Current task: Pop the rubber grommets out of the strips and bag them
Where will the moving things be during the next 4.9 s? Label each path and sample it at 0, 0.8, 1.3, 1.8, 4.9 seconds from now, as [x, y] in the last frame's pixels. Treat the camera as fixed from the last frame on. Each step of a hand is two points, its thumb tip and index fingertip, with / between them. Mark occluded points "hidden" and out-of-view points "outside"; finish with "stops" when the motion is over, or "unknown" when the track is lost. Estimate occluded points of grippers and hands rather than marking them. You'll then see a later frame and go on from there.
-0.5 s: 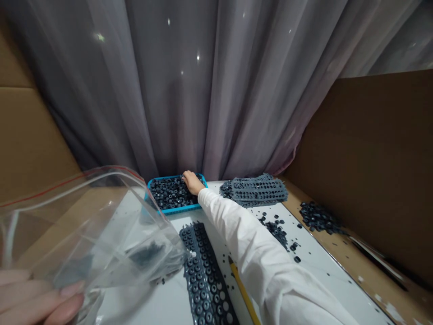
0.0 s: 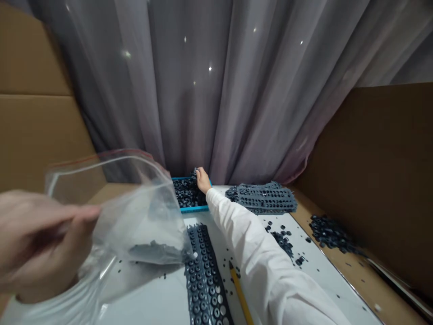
clear plastic zip bag: hidden [153, 254] [157, 249] [162, 270] outside
handful of black rubber grommets: [196, 172] [202, 171] [190, 174] [170, 197] [145, 260]
right hand: [197, 170]/[194, 171] [209, 162]/[204, 162] [187, 161]/[185, 164] [165, 183]/[150, 184] [135, 240]/[119, 247]

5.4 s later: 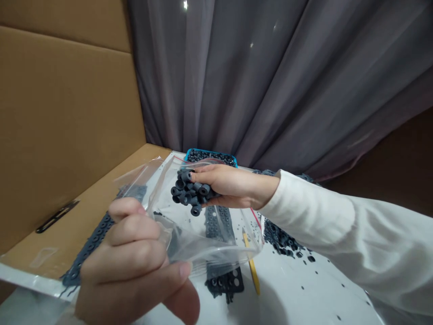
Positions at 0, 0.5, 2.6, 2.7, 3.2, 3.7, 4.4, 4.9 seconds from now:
clear plastic zip bag: [193, 230] [189, 225] [188, 219] [189, 219] [183, 215] [197, 211] stops
handful of black rubber grommets: [191, 191] [186, 189] [197, 190] [196, 192] [202, 201] hidden hidden hidden
thin white stick: [262, 229] [262, 229] [262, 229] [262, 229] [262, 229] [266, 229] [267, 222] [280, 229]
single black rubber grommet: hidden hidden [180, 197] [180, 196] [182, 189] [185, 100] [213, 212] [236, 256]
left hand: [192, 281]/[180, 271] [168, 219]/[175, 218] [168, 200]/[177, 199] [167, 200]/[177, 197] [179, 191]/[181, 186] [189, 105]/[177, 96] [216, 212]/[212, 213] [241, 255]/[234, 249]

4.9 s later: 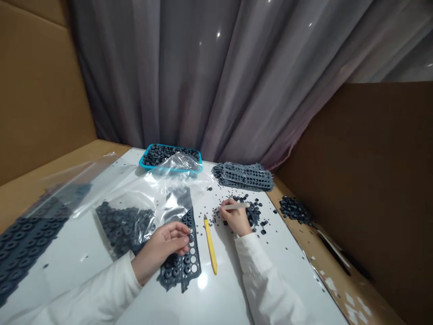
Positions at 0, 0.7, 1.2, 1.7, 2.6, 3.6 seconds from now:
thin white stick: [235, 207] [242, 242] [238, 250] [239, 256] [238, 256] [237, 261]
right hand: [220, 203]/[221, 207] [204, 235]/[210, 235] [201, 240]/[207, 239] [202, 239]/[207, 238] [201, 242]/[203, 242] [199, 241]/[202, 242]

